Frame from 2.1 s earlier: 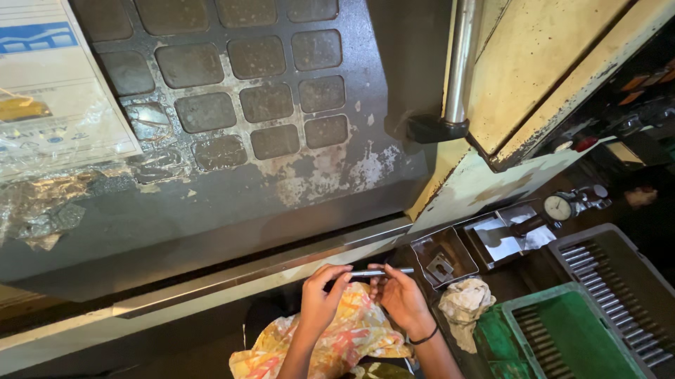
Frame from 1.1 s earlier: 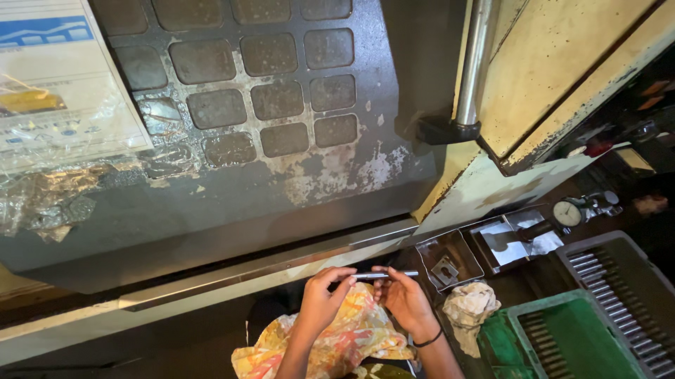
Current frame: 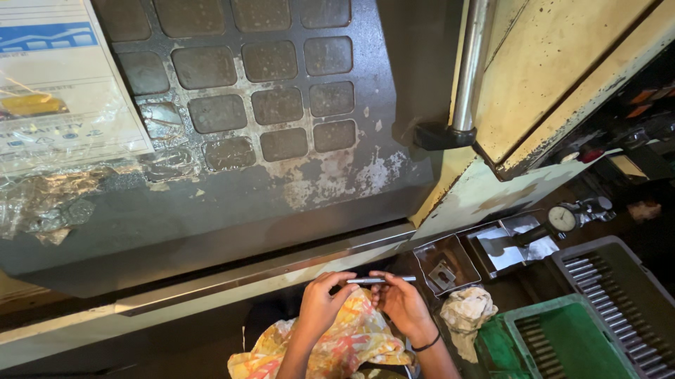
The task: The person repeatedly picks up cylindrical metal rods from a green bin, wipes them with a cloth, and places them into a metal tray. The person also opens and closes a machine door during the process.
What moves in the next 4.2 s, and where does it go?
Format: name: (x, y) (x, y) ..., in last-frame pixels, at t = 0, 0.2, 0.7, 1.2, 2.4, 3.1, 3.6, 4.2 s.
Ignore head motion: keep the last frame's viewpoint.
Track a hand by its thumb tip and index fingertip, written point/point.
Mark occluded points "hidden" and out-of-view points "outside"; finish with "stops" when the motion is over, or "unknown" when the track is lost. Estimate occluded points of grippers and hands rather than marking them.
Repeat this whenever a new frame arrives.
cylindrical steel rod: (382, 280) (382, 280) (384, 278) (380, 277) (377, 277) (382, 284) (401, 284) (392, 288)
left hand: (357, 286)/(352, 275) (355, 288)/(348, 278) (333, 271)/(330, 277) (339, 276)/(337, 267) (344, 281)/(344, 272) (341, 278)/(346, 269) (373, 286)/(375, 272) (362, 290)/(364, 282)
right hand: (391, 276)/(372, 275) (391, 277)/(374, 273) (394, 277)/(377, 272) (391, 276)/(374, 271) (382, 277)/(370, 269) (391, 285)/(378, 278) (413, 285)/(400, 278) (399, 287)/(387, 282)

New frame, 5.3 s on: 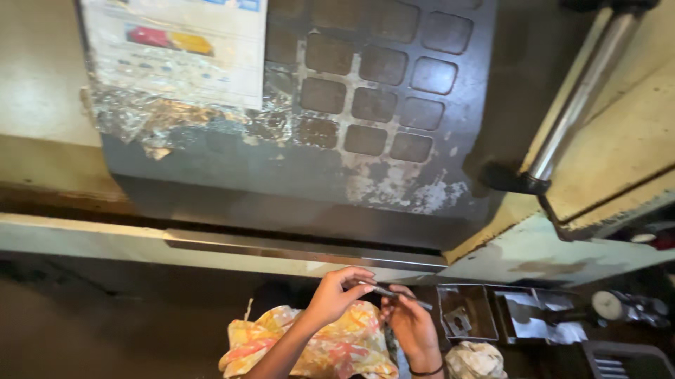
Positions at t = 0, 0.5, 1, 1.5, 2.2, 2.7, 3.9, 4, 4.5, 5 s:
cylindrical steel rod: (399, 296) (374, 295) (375, 299) (374, 304) (375, 307) (388, 308) (455, 325) (462, 325) (463, 315) (465, 316)
left hand: (369, 289)/(371, 278) (344, 294)/(341, 280) (344, 296)/(344, 287) (349, 306)/(344, 296) (351, 308)/(346, 298) (342, 292)/(344, 286) (449, 301)/(450, 289) (481, 275)/(492, 249) (580, 155)/(570, 152) (573, 165)/(564, 156)
right hand: (405, 297)/(393, 288) (380, 297)/(368, 289) (383, 300)/(370, 293) (384, 306)/(370, 299) (385, 307)/(371, 301) (397, 311)/(385, 301) (467, 332)/(455, 318) (473, 333)/(461, 319) (473, 323)/(462, 309) (476, 324)/(463, 308)

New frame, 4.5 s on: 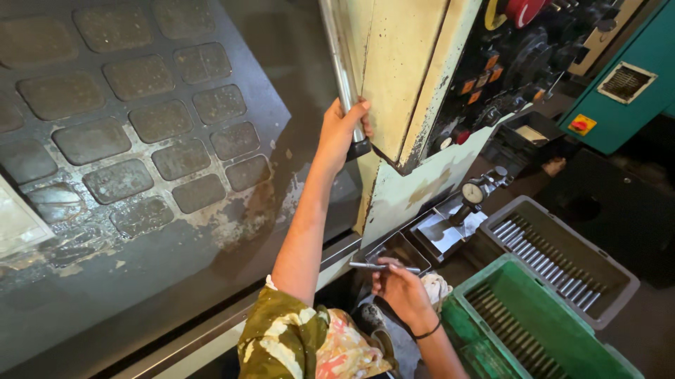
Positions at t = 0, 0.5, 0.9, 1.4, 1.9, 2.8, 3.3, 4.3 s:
cylindrical steel rod: (384, 267) (380, 273) (373, 279) (368, 284) (366, 279) (102, 283) (98, 191) (103, 196)
cylindrical steel rod: hidden hidden hidden hidden hidden (20, 205) (20, 205) (61, 192)
gray sliding machine door with handle: (198, 194) (198, 194) (198, 194) (196, 191) (176, 206) outside outside outside
left hand: (367, 101)/(361, 102) (369, 110)/(362, 106) (371, 113)/(360, 108) (377, 106)/(357, 110) (356, 116)/(341, 120) outside outside outside
right hand: (394, 268)/(381, 263) (394, 267)/(379, 262) (390, 273)/(376, 267) (387, 276)/(373, 272) (394, 261)/(381, 256) (194, 228)/(174, 235) (113, 178)/(112, 184) (132, 159)/(112, 172)

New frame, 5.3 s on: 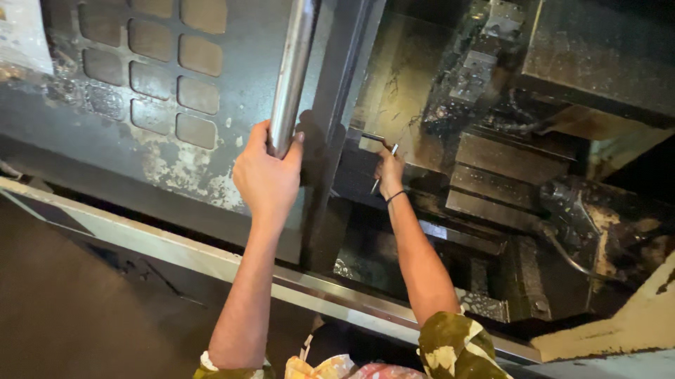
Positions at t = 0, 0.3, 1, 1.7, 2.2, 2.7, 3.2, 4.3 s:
cylindrical steel rod: (373, 137) (373, 138) (357, 129) hidden hidden hidden hidden hidden
cylindrical steel rod: (384, 168) (384, 170) (434, 212) outside outside outside outside outside
gray sliding machine door with handle: (151, 116) (151, 114) (133, 99) (314, 171) (429, 210) (451, 206) stops
left hand: (300, 134)/(277, 126) (302, 132)/(277, 124) (275, 132)/(265, 134) (537, 219)/(513, 222) outside outside outside outside
right hand: (381, 153)/(381, 141) (380, 153)/(381, 142) (414, 198)/(419, 180) outside outside outside outside outside

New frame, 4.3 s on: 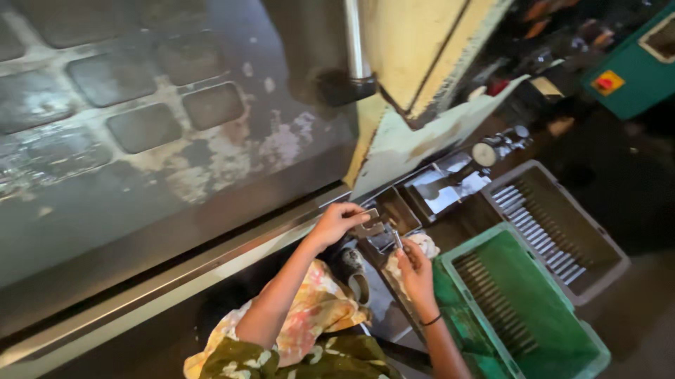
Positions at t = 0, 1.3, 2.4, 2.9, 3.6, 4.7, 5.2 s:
cylindrical steel rod: (401, 245) (308, 254) (424, 229) (421, 245) (409, 255) (315, 274) (328, 276)
flat metal snap gauge: (367, 223) (302, 252) (386, 213) (390, 201) hidden hidden hidden
flat metal snap gauge: hidden hidden hidden hidden (390, 215) (303, 276) (318, 274)
left hand: (368, 216)/(367, 216) (294, 228)/(305, 246) (385, 217)/(395, 214) (386, 210)/(393, 206) (385, 214)/(384, 209) (298, 248)/(309, 263) (313, 251)/(321, 265)
right hand: (398, 250)/(398, 238) (314, 258)/(315, 255) (418, 232)/(412, 237) (420, 250)/(409, 251) (406, 261)/(402, 260) (324, 278)/(323, 276) (334, 278)/(331, 281)

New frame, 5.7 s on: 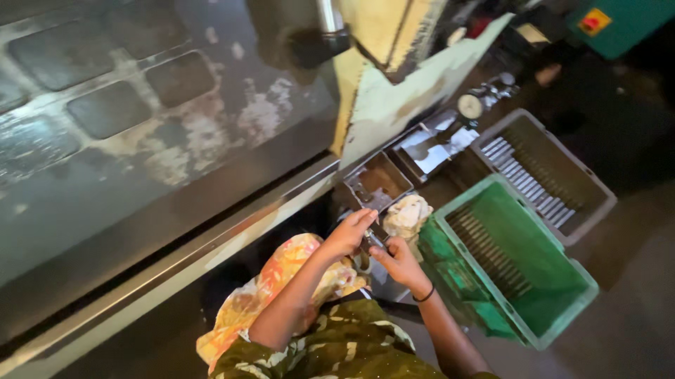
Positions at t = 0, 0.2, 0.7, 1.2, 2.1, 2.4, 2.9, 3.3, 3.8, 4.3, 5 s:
cylindrical steel rod: (377, 241) (401, 248) (454, 248) (497, 269) (424, 223) (357, 226) (444, 223) (575, 189) (493, 230) hidden hidden
flat metal snap gauge: (370, 236) (389, 233) (377, 190) (385, 196) (385, 196) (385, 196) (385, 196) (385, 196) (385, 196) (385, 196) hidden
left hand: (375, 213)/(375, 224) (389, 208)/(392, 214) (380, 181)/(374, 177) (459, 214)/(454, 207) (393, 225)/(398, 215) (311, 224)/(324, 215) (393, 214)/(398, 226) (457, 243)/(463, 249) (428, 230)/(436, 236) (371, 229)/(383, 232) (169, 278)/(226, 234)
right hand: (375, 248)/(379, 252) (390, 253)/(400, 266) (457, 249)/(445, 248) (504, 267)/(492, 259) (434, 223)/(425, 203) (365, 222)/(353, 204) (453, 221)/(449, 207) (583, 185)/(584, 181) (500, 228)/(500, 225) (468, 215)/(463, 213) (310, 227)/(287, 218)

